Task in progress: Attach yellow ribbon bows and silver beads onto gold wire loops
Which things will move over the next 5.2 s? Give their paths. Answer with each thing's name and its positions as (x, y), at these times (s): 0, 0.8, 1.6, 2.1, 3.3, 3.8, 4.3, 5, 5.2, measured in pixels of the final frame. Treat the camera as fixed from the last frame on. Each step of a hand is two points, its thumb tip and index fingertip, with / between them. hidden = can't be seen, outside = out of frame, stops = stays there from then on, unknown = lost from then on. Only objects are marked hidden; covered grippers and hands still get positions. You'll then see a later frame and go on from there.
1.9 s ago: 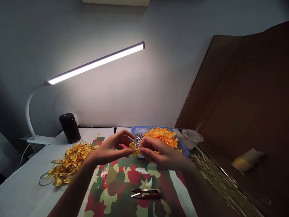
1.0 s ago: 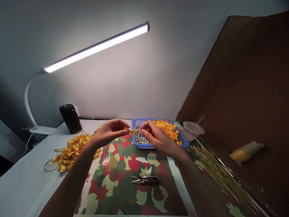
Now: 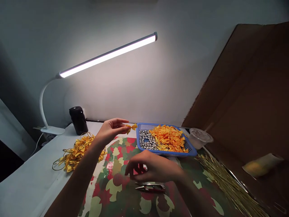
yellow ribbon bow: (131, 128) (138, 136) (136, 135) (136, 136) (140, 135) (145, 142) (152, 171) (151, 183) (151, 182)
needle with gold thread: (126, 181) (145, 151) (140, 152) (137, 150) (138, 151) (144, 152) (173, 143) (187, 147) (185, 147)
left hand: (131, 127)/(128, 122) (144, 137)/(136, 132) (144, 136)/(137, 133) (143, 137)/(132, 143) (140, 136)/(138, 144) (142, 143)/(143, 150) (147, 168)/(152, 170) (146, 183)/(157, 187) (144, 181)/(156, 188)
right hand: (134, 179)/(126, 180) (154, 134)/(152, 137) (154, 135)/(150, 138) (154, 141)/(147, 141) (148, 131)/(147, 137) (151, 128)/(152, 134) (196, 113)/(198, 117) (218, 112)/(220, 117) (215, 112)/(217, 116)

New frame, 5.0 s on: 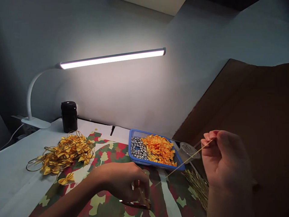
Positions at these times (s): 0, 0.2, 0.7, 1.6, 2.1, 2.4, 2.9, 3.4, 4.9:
yellow ribbon bow: (143, 198) (143, 197) (133, 189) (126, 182) stops
needle with gold thread: (184, 163) (183, 162) (155, 169) (143, 167) (136, 146) (137, 145) (138, 144) (139, 143) (141, 145)
silver bead: hidden hidden hidden (139, 154) (139, 141) (139, 142) (138, 142) (137, 141) (139, 144)
left hand: (135, 197)/(146, 203) (133, 194)/(145, 203) (124, 180)/(129, 186) (120, 170)/(127, 179) (135, 145)/(137, 144) (141, 145)/(138, 143) (143, 143)/(137, 142) (137, 138)/(134, 138) (142, 145)/(138, 142)
right hand: (216, 131)/(218, 136) (214, 131)/(214, 135) (159, 139)/(158, 144) (135, 153)/(135, 151) (135, 142)/(136, 142) (137, 143)/(136, 143) (138, 146)/(135, 146) (143, 140)/(149, 143) (144, 140)/(148, 139)

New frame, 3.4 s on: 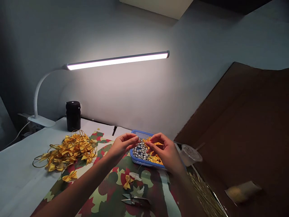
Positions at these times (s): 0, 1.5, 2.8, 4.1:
needle with gold thread: (141, 143) (144, 145) (147, 152) (161, 182)
silver bead: (140, 141) (142, 144) (146, 145) (138, 148)
left hand: (139, 138)/(137, 138) (145, 145)/(141, 142) (149, 147)/(142, 145) (138, 152)/(140, 154)
right hand: (146, 140)/(151, 143) (147, 141)/(150, 140) (151, 142)/(156, 145) (168, 173)/(170, 179)

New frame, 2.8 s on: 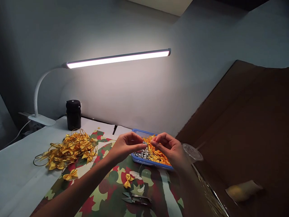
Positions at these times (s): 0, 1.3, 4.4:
needle with gold thread: (148, 151) (161, 181) hidden
silver bead: (146, 144) (138, 147) (157, 137)
left hand: (149, 146)/(143, 144) (138, 151)/(140, 153) (156, 134)/(157, 133)
right hand: (151, 141)/(157, 144) (169, 172)/(171, 178) unknown

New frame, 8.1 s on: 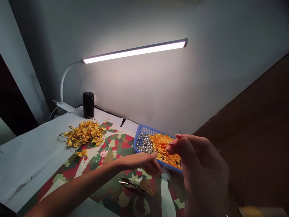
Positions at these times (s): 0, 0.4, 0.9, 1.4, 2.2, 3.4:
yellow ribbon bow: (149, 190) (139, 201) (118, 206) outside outside outside
needle with gold thread: (164, 166) (167, 173) (155, 187) (152, 207) (157, 212) outside
silver bead: hidden (139, 198) (121, 208) outside outside hidden
left hand: (162, 153)/(162, 175) (148, 179)/(150, 186) outside/(131, 197) outside (114, 210)/outside outside
right hand: (178, 136)/(176, 138) (189, 137)/(186, 137) (184, 150)/(180, 154) (184, 185)/(183, 185) (191, 188)/(191, 189) (211, 206)/(214, 211)

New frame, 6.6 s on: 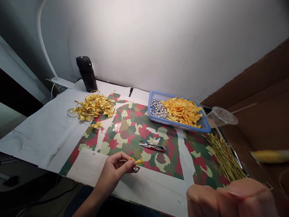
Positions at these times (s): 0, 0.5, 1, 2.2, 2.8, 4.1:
yellow ribbon bow: (136, 162) (136, 159) (135, 159) (136, 160) (134, 162) (137, 170)
needle with gold thread: (140, 179) (139, 172) (136, 169) (135, 169) hidden hidden
silver bead: (136, 169) (135, 163) (134, 164) (134, 166) (133, 167) hidden
left hand: (137, 159)/(132, 165) (135, 156)/(133, 160) (135, 156)/(133, 161) (134, 160)/(133, 164) (130, 164)/(132, 167) (133, 173)/(139, 173)

